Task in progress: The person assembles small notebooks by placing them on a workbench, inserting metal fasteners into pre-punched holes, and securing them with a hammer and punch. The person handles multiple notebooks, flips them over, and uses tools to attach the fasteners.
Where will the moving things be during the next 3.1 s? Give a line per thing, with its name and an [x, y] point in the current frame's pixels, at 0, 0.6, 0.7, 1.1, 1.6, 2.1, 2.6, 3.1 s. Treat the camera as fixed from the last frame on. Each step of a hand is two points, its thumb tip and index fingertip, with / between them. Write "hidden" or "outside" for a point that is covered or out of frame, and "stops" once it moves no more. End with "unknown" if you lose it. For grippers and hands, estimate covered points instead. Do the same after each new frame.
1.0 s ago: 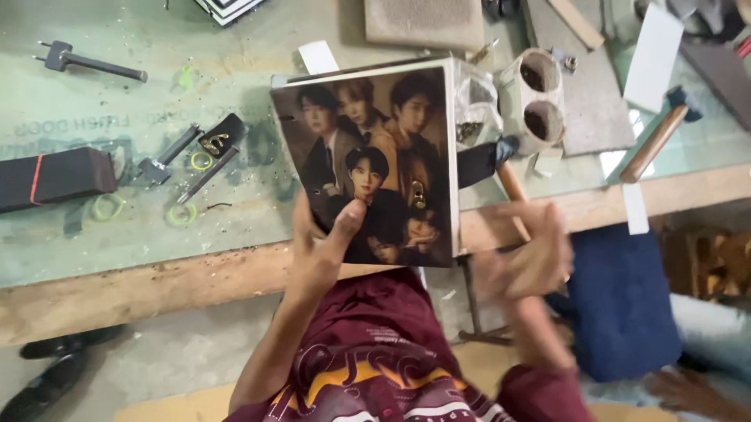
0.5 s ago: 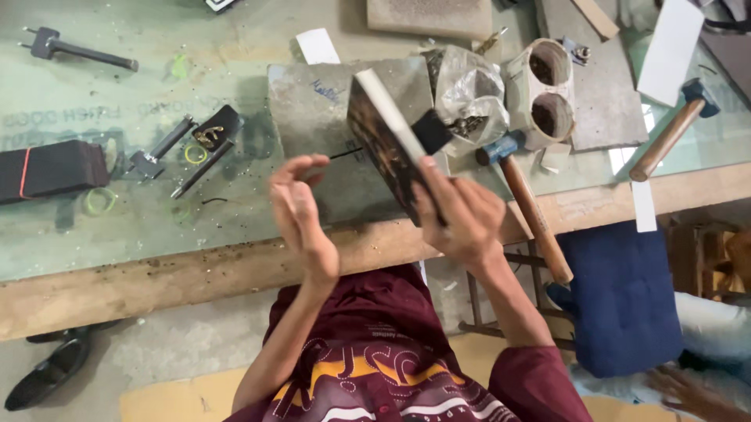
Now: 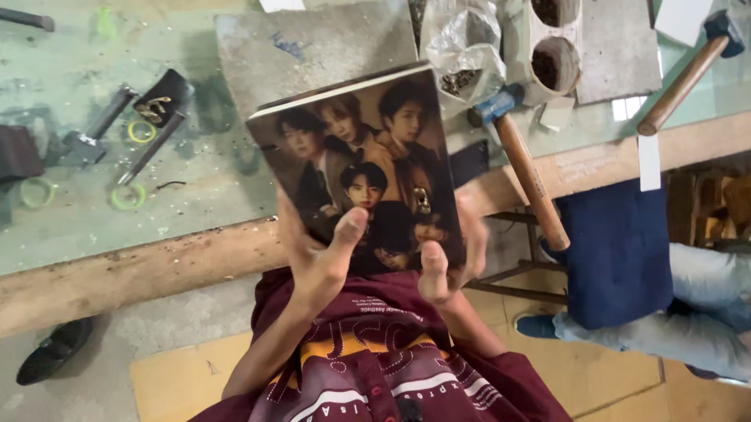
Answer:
notebook with a group photo cover and clasp strap: [361, 171] [368, 182] [365, 181] [359, 185] [369, 186] [321, 211] [614, 324] hidden
left hand: [362, 208]/[308, 156] [368, 222]/[305, 178] [367, 227]/[300, 185] [370, 232]/[331, 200] [365, 232]/[321, 191] [343, 217]/[287, 182] [518, 301]/[535, 269] [507, 303]/[518, 289]
right hand: [433, 238]/[466, 191] [437, 224]/[480, 191] [446, 237]/[470, 195] [428, 219]/[456, 195] [407, 218]/[458, 189] [383, 204]/[391, 157] [621, 358]/[606, 358] [458, 348]/[455, 346]

